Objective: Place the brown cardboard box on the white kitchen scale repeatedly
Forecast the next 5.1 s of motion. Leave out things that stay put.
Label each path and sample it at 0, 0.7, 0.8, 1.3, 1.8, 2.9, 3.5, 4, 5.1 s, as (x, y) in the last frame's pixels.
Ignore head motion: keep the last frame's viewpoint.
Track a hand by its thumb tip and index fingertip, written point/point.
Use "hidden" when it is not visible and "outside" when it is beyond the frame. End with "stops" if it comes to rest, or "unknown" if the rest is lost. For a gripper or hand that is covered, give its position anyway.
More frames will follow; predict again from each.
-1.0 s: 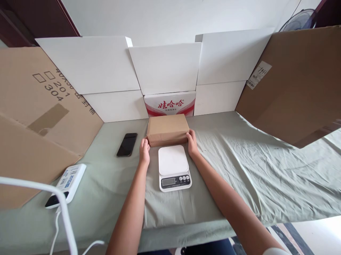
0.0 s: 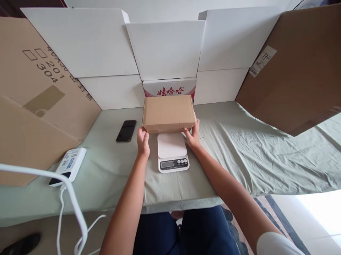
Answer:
small brown cardboard box: (169, 114) (173, 134) (172, 134) (172, 135) (172, 134) (170, 118) (170, 118) (168, 114) (172, 134)
left hand: (147, 133)/(148, 127) (146, 157)/(147, 143) (146, 157)/(147, 144) (143, 158)/(143, 144) (144, 157)/(145, 144) (143, 127)/(143, 123) (149, 128)/(149, 124) unknown
right hand: (184, 128)/(190, 113) (191, 147)/(197, 128) (191, 147)/(196, 129) (196, 145)/(202, 127) (197, 145)/(196, 130) (185, 127)/(190, 116) (188, 126)/(188, 117) (185, 130)/(188, 117) (199, 146)/(203, 133)

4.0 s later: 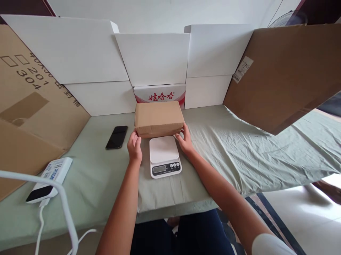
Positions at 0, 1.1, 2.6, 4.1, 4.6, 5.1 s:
small brown cardboard box: (159, 118) (163, 138) (160, 122) stops
right hand: (176, 133)/(178, 121) (190, 149)/(193, 135) (175, 130)/(181, 118) (176, 130)/(177, 119) (174, 131)/(176, 119) (178, 134)/(183, 119)

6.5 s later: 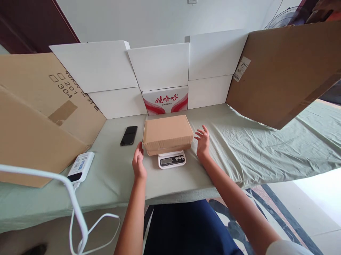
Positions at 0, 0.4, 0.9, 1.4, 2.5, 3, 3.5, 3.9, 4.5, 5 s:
small brown cardboard box: (168, 135) (168, 134) (167, 134) (168, 134) (169, 134) (166, 115) (166, 120) (166, 120) stops
left hand: (139, 153)/(140, 143) (139, 154)/(143, 146) (139, 153)/(143, 146) (140, 153)/(143, 146) (141, 154)/(146, 147) (144, 124)/(148, 126) (144, 129)/(147, 128) (144, 128)/(149, 126) (139, 128)/(145, 125) (138, 128)/(146, 125)
right hand: (203, 132)/(202, 125) (193, 135)/(187, 129) (193, 134)/(186, 130) (193, 134)/(187, 130) (194, 137)/(189, 131) (181, 121)/(186, 109) (184, 122)/(188, 114) (179, 125)/(180, 116) stops

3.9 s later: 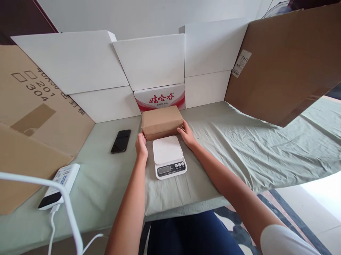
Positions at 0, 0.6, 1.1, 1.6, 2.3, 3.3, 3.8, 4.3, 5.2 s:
small brown cardboard box: (162, 122) (160, 118) (161, 120) (161, 121) (166, 129) (167, 139) (166, 139) (167, 138) (163, 139)
left hand: (137, 133)/(144, 129) (131, 134)/(138, 128) (130, 134)/(139, 128) (131, 134)/(139, 129) (137, 158)/(141, 146) (134, 164)/(141, 152) (134, 164)/(142, 152) (133, 163)/(138, 150) (131, 165)/(140, 151)
right hand: (177, 128)/(178, 117) (177, 131)/(180, 117) (177, 131)/(180, 117) (177, 131)/(180, 117) (185, 145)/(190, 126) (189, 150)/(191, 133) (189, 150)/(190, 134) (200, 138)/(199, 131) (191, 145)/(188, 130)

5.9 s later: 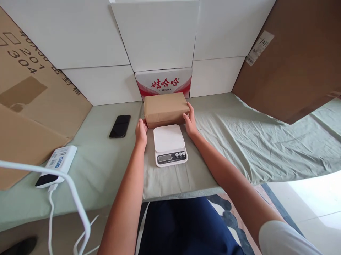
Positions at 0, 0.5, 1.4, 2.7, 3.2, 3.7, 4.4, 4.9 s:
small brown cardboard box: (166, 110) (166, 110) (166, 109) (169, 126) (168, 126) (168, 126) (168, 100) (166, 110)
left hand: (140, 117)/(148, 118) (119, 120)/(129, 114) (146, 119)/(148, 116) (146, 151)/(137, 137) (140, 148)/(135, 136) (142, 149)/(136, 137) (141, 117)/(143, 113) (140, 117)/(145, 119)
right hand: (184, 113)/(187, 103) (191, 111)/(194, 104) (183, 113)/(185, 103) (196, 135)/(199, 119) (211, 124)/(213, 115) (207, 125)/(203, 117) (195, 107)/(195, 95) (186, 112)/(185, 105)

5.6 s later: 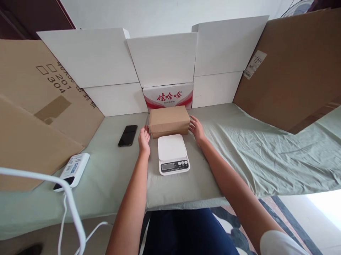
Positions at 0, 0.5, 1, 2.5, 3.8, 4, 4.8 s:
small brown cardboard box: (169, 121) (169, 120) (170, 123) (173, 136) stops
left hand: (140, 128)/(146, 124) (148, 128)/(152, 129) (143, 141)/(148, 133) (139, 160)/(139, 145) (139, 161)/(145, 148) (140, 160)/(145, 147) (140, 141)/(149, 133)
right hand: (192, 121)/(190, 117) (184, 126)/(185, 115) (190, 138)/(197, 121) (200, 144)/(201, 129) (201, 143)/(200, 128) stops

